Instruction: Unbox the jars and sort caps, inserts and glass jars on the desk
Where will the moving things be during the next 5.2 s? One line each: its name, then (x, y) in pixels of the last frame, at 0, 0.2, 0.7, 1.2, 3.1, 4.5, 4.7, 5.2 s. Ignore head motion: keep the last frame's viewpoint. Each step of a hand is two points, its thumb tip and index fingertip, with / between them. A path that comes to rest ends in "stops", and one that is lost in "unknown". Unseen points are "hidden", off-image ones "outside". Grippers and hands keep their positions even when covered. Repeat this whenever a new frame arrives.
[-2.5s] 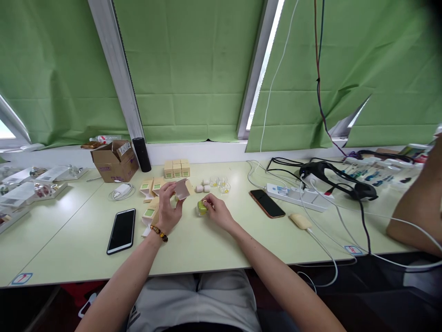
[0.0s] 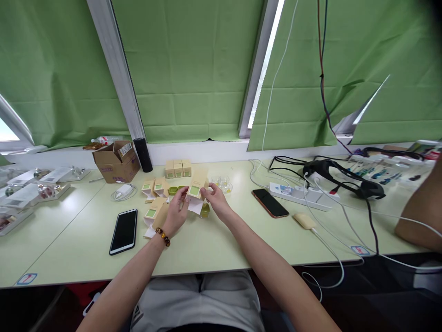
small yellow carton with green label: (197, 187) (195, 187) (195, 188) (196, 186) hidden (142, 210) stops
green jar cap: (205, 208) (205, 208) (205, 208) (205, 208) (205, 208) (203, 207) (202, 208) (201, 196)
clear glass jar: (205, 214) (205, 214) (205, 214) (205, 214) (205, 214) (203, 214) (203, 214) (199, 199)
right hand: (200, 188)/(202, 186) (200, 189)/(196, 190) (199, 190)/(197, 187) (201, 192)/(202, 188) (202, 192)/(201, 186) (206, 219)/(201, 201) (204, 220)/(200, 205) (201, 202)/(201, 191)

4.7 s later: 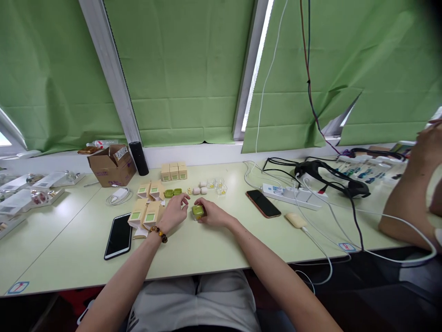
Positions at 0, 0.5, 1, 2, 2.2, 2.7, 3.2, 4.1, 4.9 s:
green jar cap: (198, 210) (196, 198) (194, 196) (194, 195) (195, 195) (192, 201) (178, 198) (182, 201) (181, 200)
clear glass jar: (198, 216) (194, 201) (193, 201) (194, 201) (195, 201) (195, 202) (197, 196) (217, 191) (216, 192)
left hand: (187, 207)/(191, 201) (189, 200)/(190, 197) (193, 202)/(188, 190) (189, 198)/(191, 194) (190, 200)/(192, 193) (189, 198)/(190, 196) (176, 194)/(176, 195) (180, 196)/(180, 198) (180, 196)/(179, 198)
right hand: (200, 221)/(196, 206) (196, 204)/(196, 194) (194, 204)/(194, 190) (195, 203)/(197, 192) (196, 204)/(197, 193) (191, 209)/(193, 195) (201, 200)/(201, 188) (220, 185)/(217, 186) (220, 191)/(215, 192)

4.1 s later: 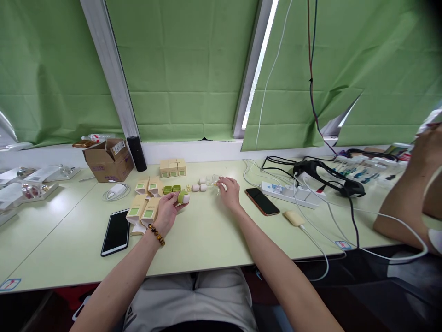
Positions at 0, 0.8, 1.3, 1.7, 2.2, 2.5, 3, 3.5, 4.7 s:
green jar cap: (181, 197) (180, 197) (181, 197) (179, 197) (183, 195) (188, 193) (191, 192) stops
white round insert: (186, 199) (186, 198) (186, 199) (186, 197) (187, 197) (194, 196) (191, 198) stops
left hand: (179, 193)/(179, 195) (179, 193)/(179, 195) (179, 193)/(179, 195) (179, 194)/(179, 194) (180, 191)/(179, 193) (180, 192)/(179, 187) (189, 202)/(189, 194) (186, 199)/(189, 189) (189, 201)/(194, 192)
right hand: (220, 182)/(217, 183) (219, 188)/(214, 189) (225, 191)/(221, 181) (217, 187)/(215, 177) (182, 202)/(188, 191) (191, 199)/(193, 190) (197, 199)/(192, 190) (196, 199)/(190, 187) (194, 196)/(187, 189)

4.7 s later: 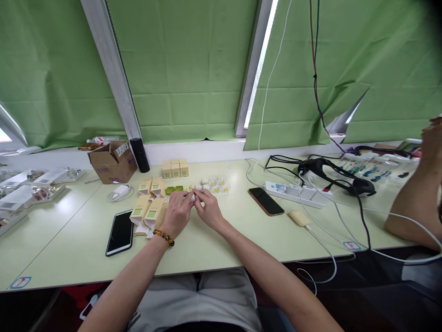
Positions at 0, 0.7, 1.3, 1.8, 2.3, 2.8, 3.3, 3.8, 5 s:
green jar cap: (194, 196) (194, 196) (201, 187) (191, 200) (189, 205) (188, 208) (189, 208) (188, 208) (194, 196)
white round insert: (192, 197) (188, 196) (175, 189) (174, 187) (187, 180) (194, 180) (198, 182) stops
left hand: (191, 201)/(196, 193) (187, 199)/(190, 191) (173, 187)/(175, 185) (171, 186)/(174, 183) (191, 182)/(187, 175) (195, 179)/(192, 175) (202, 182)/(198, 179) (198, 181)/(198, 179) (190, 202)/(189, 194)
right hand: (196, 197)/(189, 189) (192, 202)/(191, 191) (202, 191)/(204, 183) (191, 204)/(192, 198) (189, 209)/(190, 202) (188, 211)/(188, 204) (187, 213)/(188, 205) (187, 212)/(188, 205) (194, 205)/(197, 191)

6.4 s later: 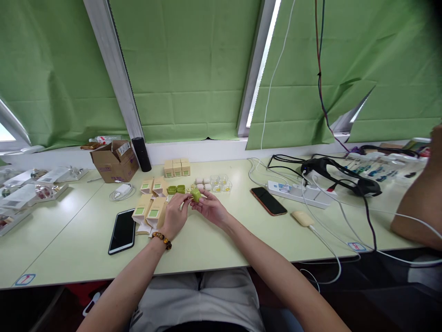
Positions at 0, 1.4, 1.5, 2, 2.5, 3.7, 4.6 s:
green jar cap: (195, 194) (193, 197) (194, 196) (192, 196) (194, 200) (194, 207) (187, 191)
left hand: (189, 200)/(193, 197) (188, 200)/(190, 202) (189, 200)/(189, 200) (194, 202)/(193, 191) (195, 205)/(196, 192) (195, 212)/(194, 203) (184, 192)/(188, 191)
right hand: (199, 200)/(197, 192) (194, 205)/(195, 195) (193, 205)/(194, 192) (196, 202)/(195, 191) (201, 199)/(194, 199) (196, 181)/(194, 184) (201, 183)/(199, 185)

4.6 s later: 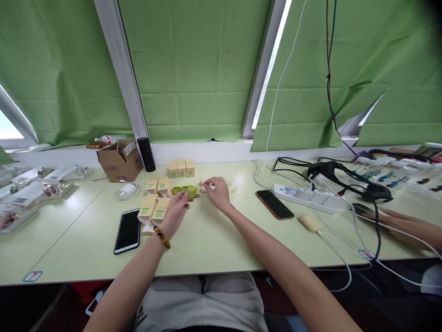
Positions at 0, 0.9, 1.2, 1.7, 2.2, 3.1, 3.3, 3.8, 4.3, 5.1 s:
green jar cap: (192, 192) (181, 184) (177, 193) (176, 196) (178, 192) (178, 192) hidden hidden hidden hidden
left hand: (190, 193)/(194, 192) (179, 189)/(180, 191) (178, 194)/(177, 201) (170, 197)/(171, 203) (171, 193)/(173, 197) (174, 191)/(175, 194) (179, 190)/(181, 193) (181, 190)/(181, 195) (186, 178)/(189, 169) (190, 175)/(194, 170)
right hand: (206, 184)/(204, 186) (204, 209)/(200, 211) (203, 209)/(200, 211) (199, 211)/(195, 211) (186, 214)/(185, 208) (184, 208)/(184, 200) (185, 208)/(184, 201) (185, 209)/(184, 201) (186, 209)/(184, 206) (186, 213)/(183, 209)

